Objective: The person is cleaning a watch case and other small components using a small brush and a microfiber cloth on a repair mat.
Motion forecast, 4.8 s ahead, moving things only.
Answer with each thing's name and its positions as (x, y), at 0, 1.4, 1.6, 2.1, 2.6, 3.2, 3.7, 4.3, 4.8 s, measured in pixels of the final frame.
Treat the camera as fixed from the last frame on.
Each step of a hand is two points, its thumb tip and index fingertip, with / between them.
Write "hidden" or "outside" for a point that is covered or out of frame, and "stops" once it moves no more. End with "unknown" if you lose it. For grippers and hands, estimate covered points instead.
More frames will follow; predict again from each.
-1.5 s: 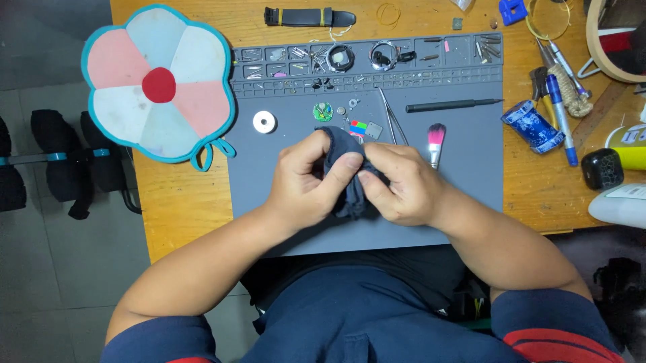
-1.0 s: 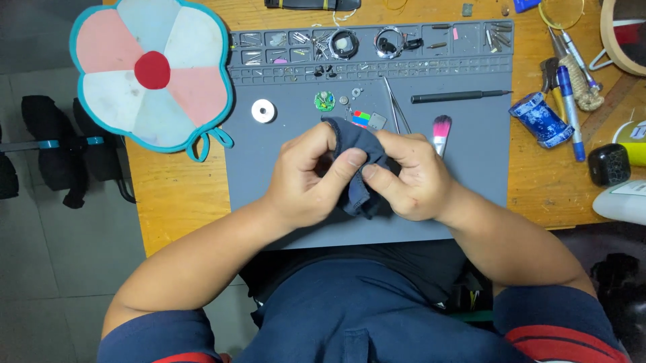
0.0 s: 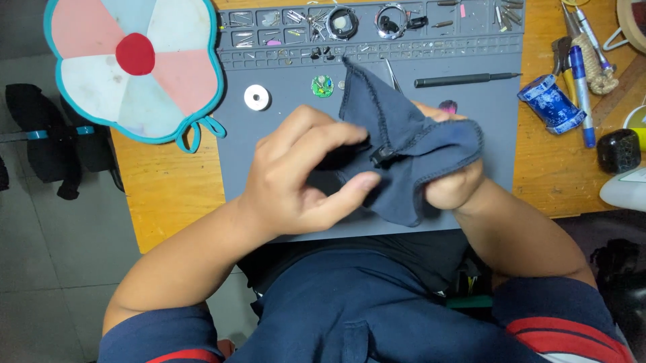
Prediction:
dark blue microfiber cloth: (409, 149) (421, 103) (384, 122) (395, 108) (397, 129) (376, 138) (374, 134) (383, 137) (397, 149)
black watch case: (382, 155) (332, 158) hidden hidden hidden hidden hidden (329, 163) hidden
left hand: (374, 173)/(359, 135) (347, 126)/(342, 101) (350, 152)/(366, 143) (359, 155)/(384, 128) (342, 116)/(354, 87) (374, 156)/(374, 137) (359, 140)/(341, 157) (362, 149)/(361, 154) (369, 160)/(371, 164)
right hand: (406, 140)/(387, 128) (488, 108)/(460, 75) (392, 155)/(376, 129) (394, 127)/(387, 118) (402, 105)/(387, 128) (388, 122)/(378, 143) (381, 130)/(374, 142) (381, 127)/(374, 134) (389, 133)/(384, 145)

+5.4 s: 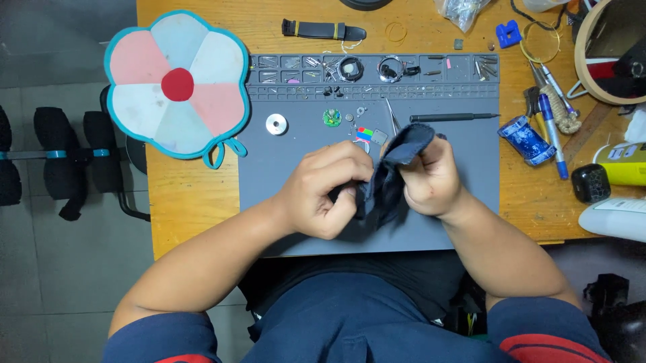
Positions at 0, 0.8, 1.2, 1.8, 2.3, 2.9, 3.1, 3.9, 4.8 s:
dark blue microfiber cloth: (392, 171) (392, 179) (386, 175) (390, 176) (387, 175) (371, 169) (375, 171) (366, 170) (371, 170)
black watch case: hidden (331, 180) (332, 183) (331, 179) (344, 176) hidden hidden hidden hidden
left hand: (353, 181)/(377, 185) (355, 170)/(351, 187) (360, 175)/(353, 189) (358, 170)/(356, 181) (348, 142)/(364, 148) (377, 167)/(377, 150) (376, 163)/(373, 160) (374, 163)/(364, 162) (371, 160)/(372, 160)
right hand: (392, 148)/(389, 165) (390, 155)/(401, 183) (387, 150)/(390, 172) (388, 146)/(388, 169) (385, 147)/(396, 171) (369, 161)/(376, 161) (373, 175)/(376, 136) (376, 166)/(377, 154) (384, 160)/(385, 156)

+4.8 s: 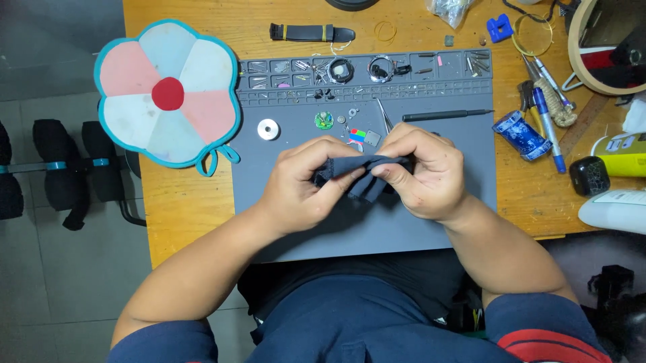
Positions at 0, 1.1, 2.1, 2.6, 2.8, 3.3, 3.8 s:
dark blue microfiber cloth: (361, 173) (364, 167) (366, 163) (377, 155) (378, 156) (386, 150) (388, 183)
black watch case: hidden (322, 173) (322, 175) (324, 174) (325, 175) (331, 179) (335, 188)
left hand: (361, 164)/(362, 164) (361, 164)/(351, 162) (342, 177)/(342, 179) (346, 168)/(353, 168) (349, 169)/(356, 166) (357, 171)/(361, 153) (361, 187)/(360, 169)
right hand: (373, 163)/(375, 159) (373, 159)/(379, 159) (380, 147)/(378, 158) (402, 135)/(395, 150) (399, 143)/(391, 148) (417, 137)/(391, 108) (413, 150)/(391, 118)

